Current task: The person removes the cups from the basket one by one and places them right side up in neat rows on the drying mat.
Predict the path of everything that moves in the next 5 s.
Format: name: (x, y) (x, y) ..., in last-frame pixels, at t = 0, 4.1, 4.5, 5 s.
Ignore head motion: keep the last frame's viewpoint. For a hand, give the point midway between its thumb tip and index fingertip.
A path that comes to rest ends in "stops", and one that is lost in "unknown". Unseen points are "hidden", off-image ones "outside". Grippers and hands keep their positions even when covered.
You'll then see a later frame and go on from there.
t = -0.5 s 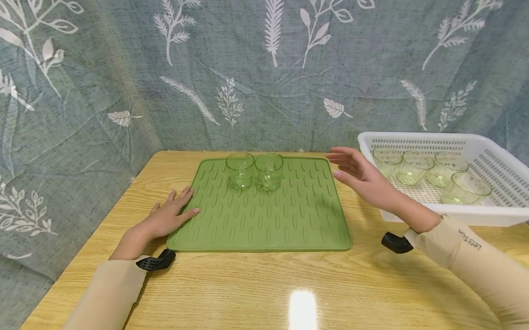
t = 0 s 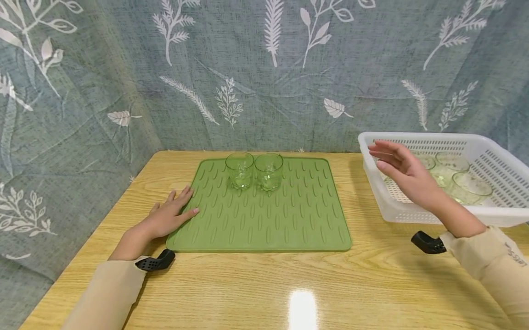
green glass cup: (467, 190) (459, 182) (463, 174) (473, 169)
right hand: (361, 153) (450, 174) (449, 166) (451, 158)

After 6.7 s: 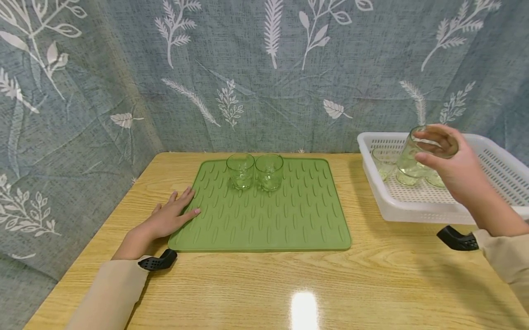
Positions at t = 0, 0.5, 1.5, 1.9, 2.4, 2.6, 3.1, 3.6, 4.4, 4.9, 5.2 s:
green glass cup: (422, 153) (397, 158) (345, 159) (324, 170) (312, 172) (310, 171) (306, 170) (303, 172) stops
right hand: (405, 141) (379, 147) (325, 150) (307, 160) (295, 162) (294, 163) (291, 161) (289, 162) (287, 163) (290, 164) (292, 163)

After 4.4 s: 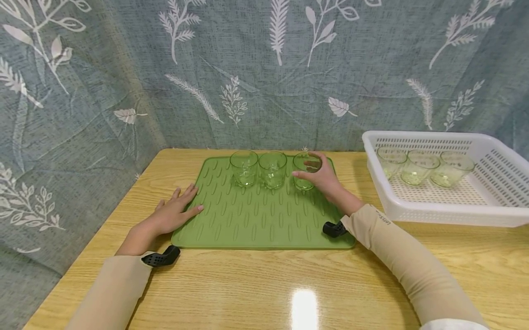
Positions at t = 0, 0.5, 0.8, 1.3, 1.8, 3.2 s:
right hand: (291, 161) (293, 162) (296, 162) (304, 156) (307, 156) (376, 132)

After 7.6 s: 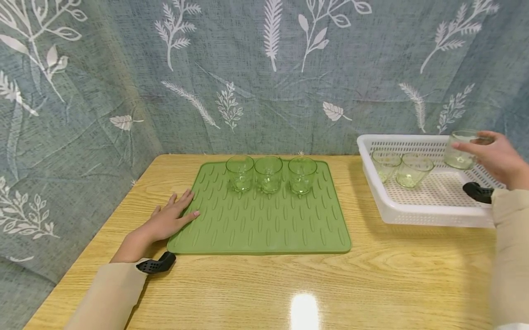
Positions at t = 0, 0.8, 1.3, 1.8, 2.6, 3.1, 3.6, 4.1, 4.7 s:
green glass cup: (464, 150) (463, 138) (450, 139) (434, 139) (392, 145) (358, 163) (330, 178) (299, 194) (274, 202)
right hand: (452, 135) (447, 125) (425, 127) (410, 128) (371, 136) (337, 153) (309, 171) (278, 186) (255, 195)

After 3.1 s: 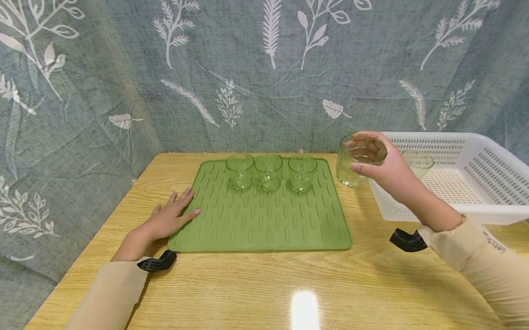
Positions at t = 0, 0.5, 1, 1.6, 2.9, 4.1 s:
green glass cup: (358, 160) (330, 176) (299, 192) (273, 200) (233, 208) (223, 206)
right hand: (337, 151) (308, 169) (277, 185) (255, 193) (218, 200) (209, 198)

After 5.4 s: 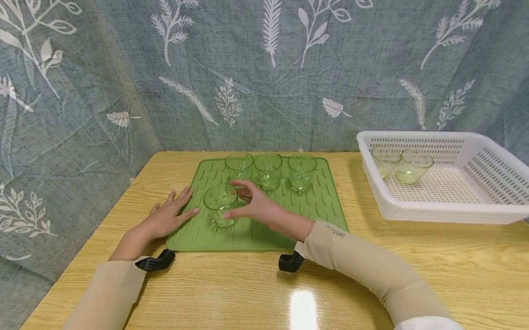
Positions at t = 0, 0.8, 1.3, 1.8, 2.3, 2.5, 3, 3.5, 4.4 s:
right hand: (220, 197) (248, 189) (275, 168) (310, 142) (355, 112) (376, 104) (399, 107) (395, 139) (396, 163)

